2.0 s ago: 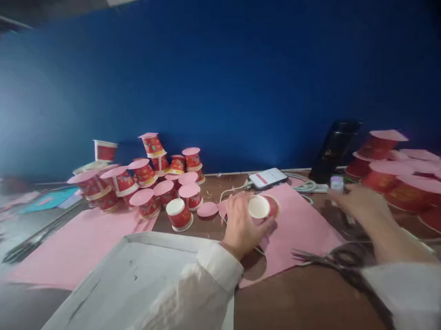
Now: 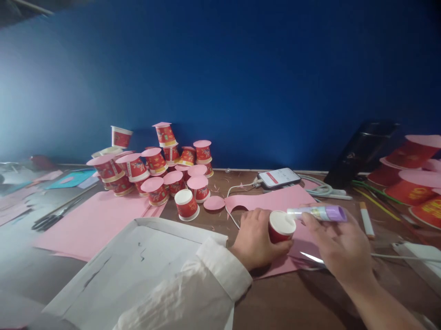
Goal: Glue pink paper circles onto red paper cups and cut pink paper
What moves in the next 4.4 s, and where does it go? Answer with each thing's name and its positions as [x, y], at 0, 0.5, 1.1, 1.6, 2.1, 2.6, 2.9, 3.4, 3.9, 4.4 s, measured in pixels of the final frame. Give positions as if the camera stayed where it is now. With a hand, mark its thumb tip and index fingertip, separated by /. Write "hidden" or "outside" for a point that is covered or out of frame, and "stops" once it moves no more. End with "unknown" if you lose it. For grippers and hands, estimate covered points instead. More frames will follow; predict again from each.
white and purple glue stick: [317, 214] [318, 216] [307, 222] [302, 217] [303, 217] [302, 219] [305, 222] [309, 220] [313, 218] [305, 218]
right hand: [302, 211]/[307, 208] [305, 213]/[314, 211] [299, 224]/[294, 208] [295, 218]/[295, 209] [297, 220]/[295, 209] [293, 224]/[291, 213] [296, 227]/[294, 217] [302, 225]/[297, 214] [307, 224]/[300, 212] [297, 219]/[294, 213]

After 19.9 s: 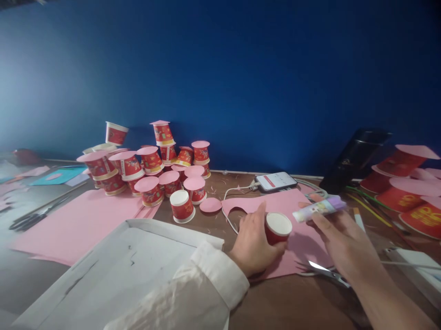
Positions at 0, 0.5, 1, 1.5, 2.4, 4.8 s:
right hand: [310, 212]/[308, 197] [302, 210]/[301, 204] [306, 210]/[300, 198] [311, 209]/[307, 198] [305, 210]/[303, 200] [309, 207]/[311, 208]

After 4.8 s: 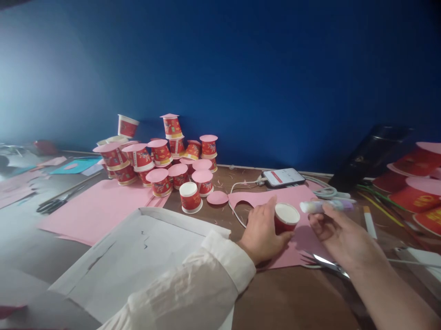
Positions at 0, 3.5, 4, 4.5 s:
left hand: [294, 236]/[280, 199] [301, 240]/[271, 191] [295, 235]/[275, 193] [296, 236]/[276, 193]
right hand: [318, 202]/[320, 204] [321, 198]/[308, 203] [319, 198]/[313, 204] unknown

